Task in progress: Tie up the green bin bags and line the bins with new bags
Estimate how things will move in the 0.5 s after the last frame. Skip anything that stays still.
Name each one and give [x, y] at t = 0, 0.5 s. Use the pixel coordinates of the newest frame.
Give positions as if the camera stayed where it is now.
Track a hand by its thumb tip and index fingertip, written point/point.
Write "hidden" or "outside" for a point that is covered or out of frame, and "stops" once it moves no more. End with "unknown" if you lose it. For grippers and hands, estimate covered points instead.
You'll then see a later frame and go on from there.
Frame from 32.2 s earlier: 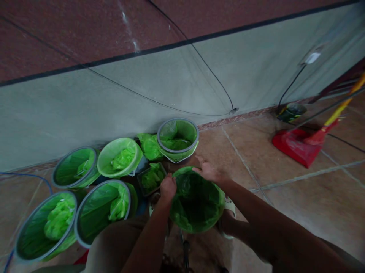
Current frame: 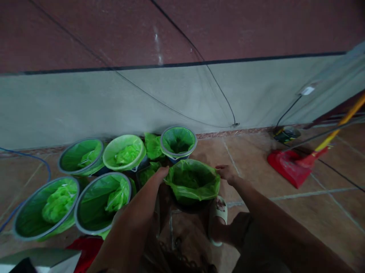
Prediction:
left hand: [168, 167]/[169, 172] [176, 170]/[180, 165]
right hand: [215, 171]/[214, 169] [207, 161]/[209, 168]

